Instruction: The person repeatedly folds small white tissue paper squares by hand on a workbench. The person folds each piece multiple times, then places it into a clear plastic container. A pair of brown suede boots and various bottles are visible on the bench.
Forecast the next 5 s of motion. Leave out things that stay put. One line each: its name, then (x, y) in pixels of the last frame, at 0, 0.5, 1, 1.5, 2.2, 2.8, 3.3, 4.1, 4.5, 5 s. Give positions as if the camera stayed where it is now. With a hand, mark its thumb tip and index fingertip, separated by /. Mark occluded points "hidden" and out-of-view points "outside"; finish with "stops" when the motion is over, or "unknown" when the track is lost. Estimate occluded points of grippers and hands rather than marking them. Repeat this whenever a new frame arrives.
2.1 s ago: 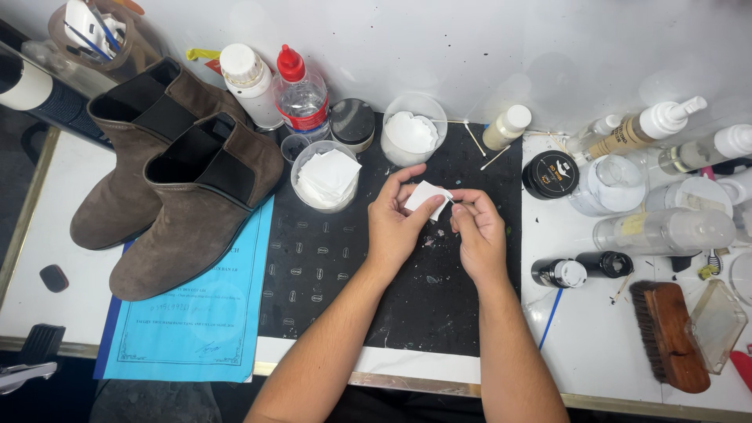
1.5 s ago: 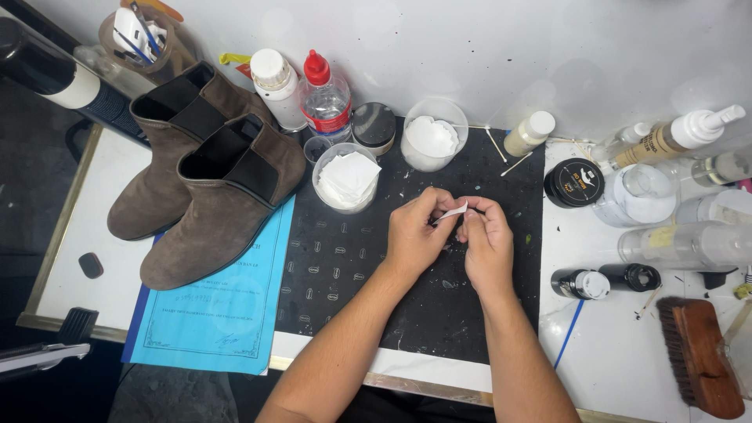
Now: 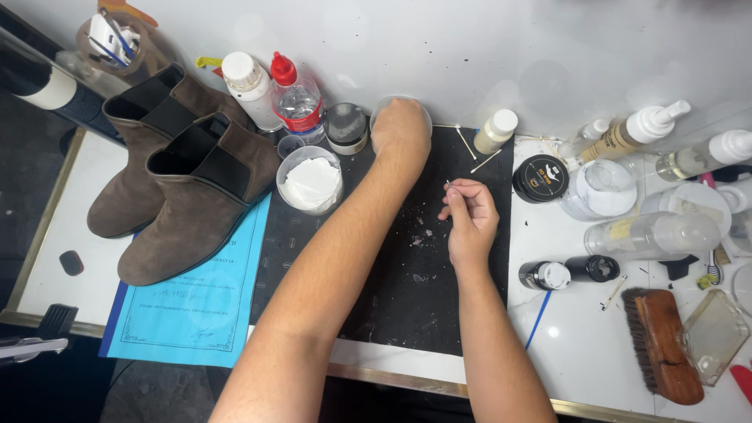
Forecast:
thin metal pick tool: (448, 184) (454, 180) (454, 180) (451, 181) (453, 195) (455, 208) (462, 202) (460, 208) (462, 211) (447, 212)
stack of white tissue squares: hidden hidden hidden hidden (434, 161) (419, 209) (423, 205) (416, 205) (422, 216) (417, 197)
left hand: (409, 127)/(408, 126) (420, 126)/(414, 126) (404, 125)/(403, 126) (403, 126)/(404, 119) (440, 162)/(438, 141) (430, 204)/(433, 192) (427, 207)/(428, 195) (427, 201)/(432, 201) (432, 218)/(432, 211) (422, 196)/(424, 197)
right hand: (451, 191)/(451, 191) (457, 187)/(457, 188) (457, 185)/(455, 185) (454, 186)/(453, 187) (478, 187)/(475, 186) (442, 210)/(447, 199) (441, 205)/(452, 196) (438, 207)/(445, 197) (439, 209)/(442, 208) (435, 209)/(438, 212)

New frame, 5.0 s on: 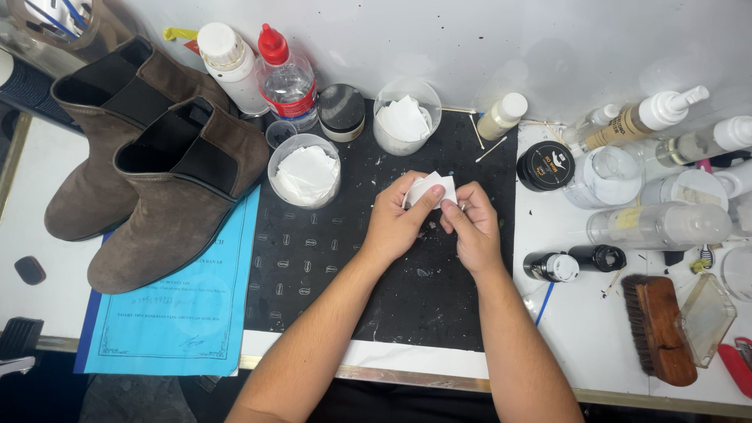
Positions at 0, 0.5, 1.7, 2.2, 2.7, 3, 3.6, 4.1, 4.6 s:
thin metal pick tool: (462, 206) (456, 198) hidden (453, 180) (329, 196) (452, 191) (448, 201) hidden hidden
stack of white tissue squares: (430, 190) (419, 190) (429, 215) (412, 195) (412, 184) (410, 195) (418, 204) (418, 209) (415, 193)
white tissue square: hidden (438, 193) (443, 207) (439, 179) (309, 178) stops
white tissue square: hidden hidden hidden hidden hidden hidden (431, 199) (432, 201) (438, 184)
left hand: (438, 190)/(438, 190) (441, 194)/(436, 180) (442, 212)/(444, 203) (415, 181)/(427, 185) (416, 182)/(421, 168) (428, 193)/(425, 178) (440, 208)/(426, 189) (429, 204)/(431, 190) (422, 189)/(422, 179)
right hand: (449, 202)/(452, 205) (461, 203)/(459, 200) (455, 201)/(447, 197) (454, 189)/(453, 176) (341, 206)/(336, 180) (457, 195)/(455, 182) (450, 206)/(443, 197) (445, 199)/(442, 193) (455, 183)/(452, 176)

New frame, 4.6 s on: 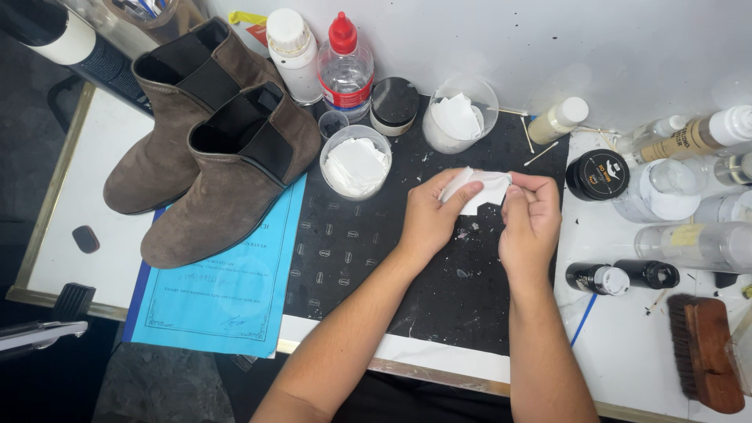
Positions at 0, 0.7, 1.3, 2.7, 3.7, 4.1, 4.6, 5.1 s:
stack of white tissue squares: (468, 192) (457, 193) (467, 195) (458, 195) (483, 212) (446, 193) (459, 189) (464, 196)
white tissue square: (490, 184) (357, 166) (357, 166) (357, 166) (357, 166) (357, 166) hidden hidden
white tissue square: hidden hidden hidden (486, 204) (491, 205) (449, 162) (358, 164) (358, 164)
left hand: (476, 189)/(476, 179) (475, 193)/(473, 178) (485, 191)/(481, 182) (486, 195)/(481, 192) (496, 210)/(505, 197) (452, 173)/(460, 159) (475, 187)/(478, 164) (479, 189)/(479, 174)
right hand: (512, 185)/(509, 178) (482, 197)/(484, 173) (493, 207)/(493, 205) (518, 211)/(513, 189) (507, 197)/(500, 194) (466, 187)/(465, 177) (477, 195)/(481, 172) (489, 218)/(489, 214)

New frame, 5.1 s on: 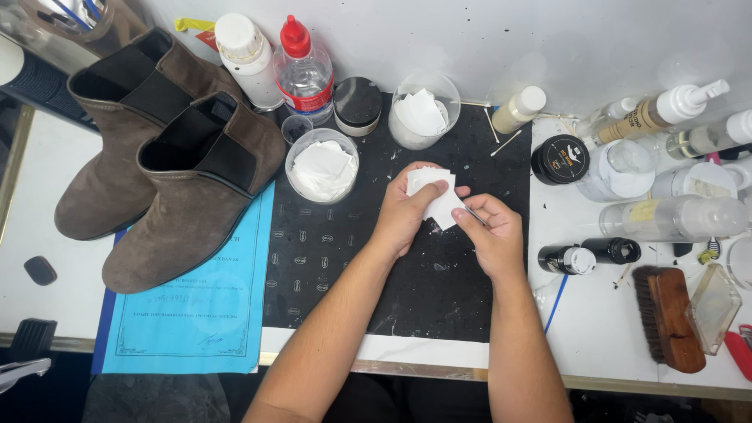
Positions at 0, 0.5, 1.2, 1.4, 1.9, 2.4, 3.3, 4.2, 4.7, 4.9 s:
thin metal pick tool: (472, 213) (481, 206) hidden hidden hidden (370, 191) (467, 201) hidden hidden (333, 193)
stack of white tissue squares: (432, 192) (431, 193) (436, 200) (448, 211) (434, 195) (451, 195) (417, 190) (434, 202) (421, 175) (423, 173)
white tissue square: (445, 209) (460, 205) (462, 200) (471, 199) (459, 160) (335, 163) (334, 161) (334, 161) hidden hidden
white tissue square: hidden hidden hidden hidden hidden hidden (445, 196) (456, 195) (335, 163) (313, 172)
left hand: (446, 184)/(445, 169) (452, 190)/(434, 183) (462, 197)/(446, 195) (472, 210)/(459, 207) (445, 181)/(439, 177) (449, 185)/(431, 180) (446, 181)/(423, 183) (464, 197)/(441, 201) (406, 178)/(417, 164) (426, 176)/(417, 176)
right hand: (459, 211)/(459, 207) (482, 208)/(475, 193) (482, 199)/(473, 193) (482, 197)/(474, 191) (479, 187)/(480, 176) (380, 204)/(366, 173) (463, 202)/(456, 195) (473, 189)/(467, 182) (348, 198)/(342, 177) (345, 205)/(333, 173)

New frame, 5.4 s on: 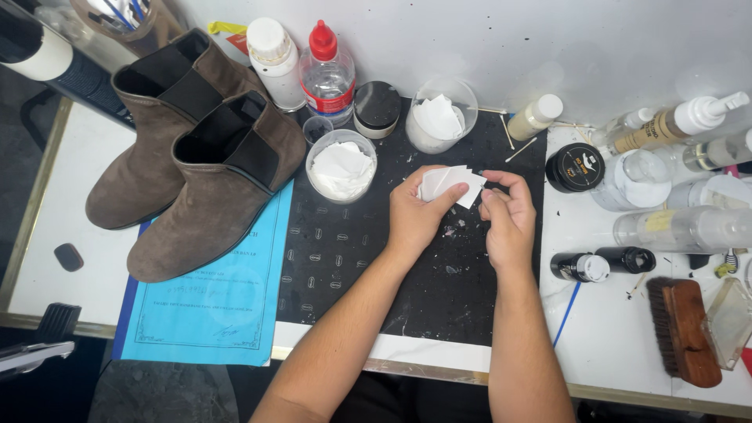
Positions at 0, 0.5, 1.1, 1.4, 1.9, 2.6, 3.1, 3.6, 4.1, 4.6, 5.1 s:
thin metal pick tool: (484, 189) (459, 185) (423, 179) (401, 175) (483, 182) (481, 190) (480, 194) (479, 197) (481, 201) hidden hidden
stack of white tissue squares: (444, 184) (445, 192) (444, 190) (448, 169) (445, 185) (442, 191) (444, 196) (444, 199) (441, 198) (446, 206) (446, 196)
white tissue square: (469, 189) (469, 191) (473, 184) (394, 147) (347, 162) stops
left hand: (464, 185)/(455, 172) (465, 190)/(463, 182) (463, 192)/(463, 177) (442, 177)/(450, 176) (459, 183)/(458, 176) (454, 176)/(457, 176) (467, 191)/(440, 184) (465, 193)/(440, 191) (464, 193)/(444, 192) (469, 195)/(444, 202) (466, 187)/(440, 188)
right hand: (487, 193)/(485, 178) (480, 189)/(477, 184) (486, 179)/(482, 175) (402, 181)/(401, 166) (486, 188)/(488, 168) (484, 194)/(481, 187) (486, 196)/(483, 188) (482, 202)/(476, 186) (479, 204)/(477, 198) (476, 197)/(472, 192) (479, 195)/(476, 185)

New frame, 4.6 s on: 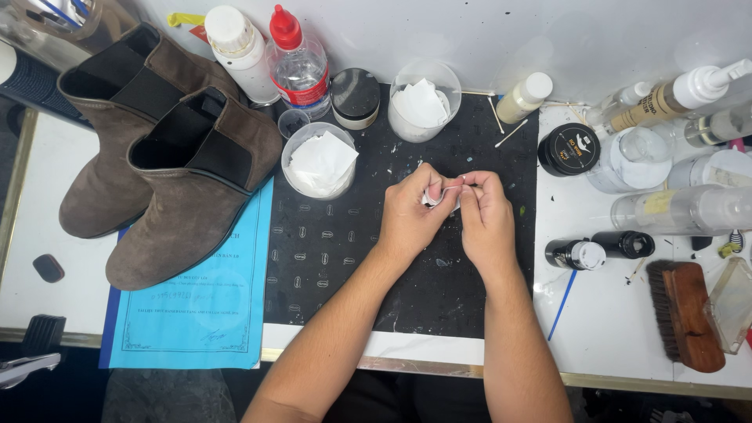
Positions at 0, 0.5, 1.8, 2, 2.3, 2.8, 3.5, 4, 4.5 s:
thin metal pick tool: hidden hidden (353, 180) (456, 175) (477, 186) (469, 186) (474, 186) (477, 185) (481, 188)
stack of white tissue squares: (432, 199) (433, 188) (444, 185) (415, 176) (415, 174) (432, 180) (435, 188) (440, 188) (416, 175)
white tissue square: (452, 194) (454, 189) (330, 163) (323, 163) stops
white tissue square: hidden hidden hidden (448, 183) (455, 183) (453, 183) (458, 189) (458, 187) (444, 156)
left hand: (456, 186)/(430, 194) (453, 177)/(425, 179) (416, 162)/(421, 161) (433, 161)/(429, 161) (445, 170)/(433, 166) (459, 185)/(450, 168) (460, 190)/(457, 179) (456, 190)/(456, 177) (437, 164)/(441, 152)
right hand: (465, 186)/(461, 182) (469, 185)/(465, 174) (351, 189)/(345, 161) (457, 181)/(458, 160) (488, 190)/(472, 176) (475, 189)/(469, 182) (470, 190)/(466, 185) (468, 187)/(461, 183) (468, 174)/(467, 168)

